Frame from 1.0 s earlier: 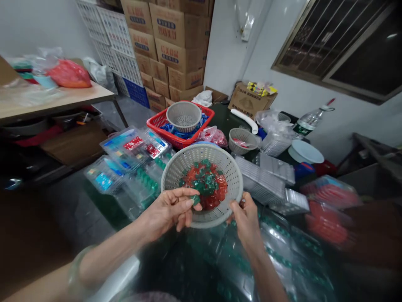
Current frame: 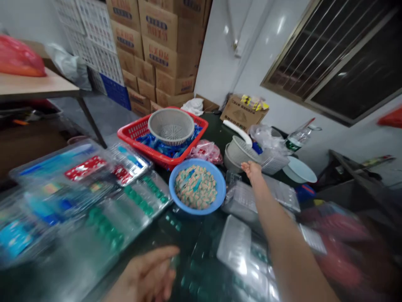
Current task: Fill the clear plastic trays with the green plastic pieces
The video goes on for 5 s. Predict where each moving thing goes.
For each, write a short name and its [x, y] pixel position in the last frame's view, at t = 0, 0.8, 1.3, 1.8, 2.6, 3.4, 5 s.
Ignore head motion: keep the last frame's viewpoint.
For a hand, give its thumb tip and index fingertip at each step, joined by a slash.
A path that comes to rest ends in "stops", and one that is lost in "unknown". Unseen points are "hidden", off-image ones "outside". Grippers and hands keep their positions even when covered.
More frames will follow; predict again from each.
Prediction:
small green plastic piece: [174, 262] [233, 288] hidden hidden outside outside outside
left hand: [175, 254]/[181, 248] [232, 295]/outside [214, 287]/outside [292, 165]/[300, 151] outside outside outside
right hand: [249, 156]/[246, 156] [233, 297]/[230, 280] outside outside outside outside outside

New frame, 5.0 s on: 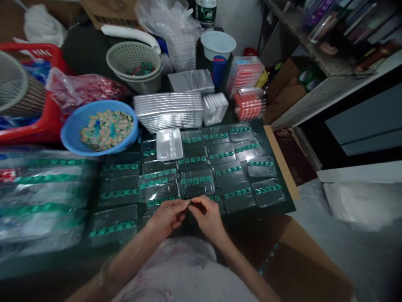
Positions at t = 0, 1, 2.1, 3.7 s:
small green plastic piece: [190, 203] [172, 219] hidden hidden
left hand: [190, 202]/[189, 209] [169, 216]/[171, 223] [140, 222]/[145, 222] [136, 246]/[129, 260]
right hand: [192, 208]/[189, 205] [175, 220]/[176, 218] [173, 184]/[174, 184] [179, 227]/[173, 226]

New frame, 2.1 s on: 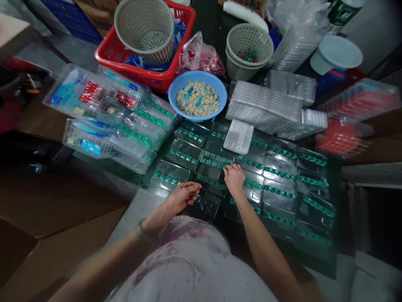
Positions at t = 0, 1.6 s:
left hand: [200, 185]/[201, 187] [186, 201]/[178, 208]
right hand: [226, 169]/[226, 169] [215, 208]/[209, 203]

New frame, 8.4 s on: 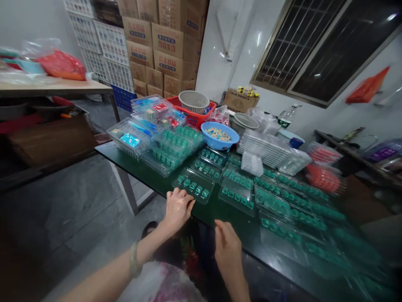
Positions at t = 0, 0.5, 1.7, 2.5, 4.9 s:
left hand: [194, 199]/[193, 202] [193, 199]/[188, 204] [202, 152]/[201, 154] [219, 167]/[216, 170] [192, 230]/[191, 232]
right hand: [220, 230]/[214, 222] [226, 229]/[221, 221] [227, 227]/[223, 220] [229, 226]/[224, 219] [192, 258]/[195, 256]

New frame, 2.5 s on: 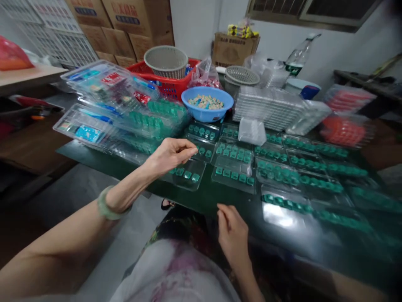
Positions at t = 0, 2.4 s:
left hand: [198, 150]/[197, 153] [169, 236]/[171, 236]
right hand: [222, 213]/[216, 206] [198, 232]/[202, 229]

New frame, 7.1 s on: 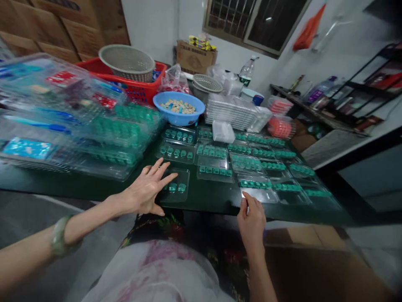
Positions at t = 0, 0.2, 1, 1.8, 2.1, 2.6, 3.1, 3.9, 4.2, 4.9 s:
clear tray with green pieces: [170, 186] [170, 185] [167, 186] [207, 186] [208, 187] [185, 194] [171, 187] [219, 171] [217, 169] [208, 173]
clear tray with green pieces: [215, 171] [215, 171] [212, 177] [208, 192] [209, 192] [185, 197] [172, 191] [219, 174] [217, 172] [208, 175]
clear tray with two rows of green pieces: [212, 153] [212, 153] [212, 153] [212, 153] [212, 153] [211, 155] [212, 170] [218, 178] [215, 177] [208, 178]
left hand: [161, 210]/[176, 175] [156, 210]/[176, 175] [157, 207]/[171, 173] [197, 215]/[213, 178] [193, 217]/[214, 180] [167, 221]/[190, 183] [156, 206]/[174, 176] [206, 192]/[226, 166] [211, 190]/[222, 157] [202, 165]/[198, 164]
right hand: [244, 199]/[241, 192] [236, 196]/[235, 189] [222, 193]/[218, 188] [225, 219]/[223, 210] [235, 206]/[233, 198] [217, 176]/[214, 170] [218, 193]/[213, 193] [238, 180]/[236, 176] [233, 175]/[236, 172] [232, 179]/[232, 174]

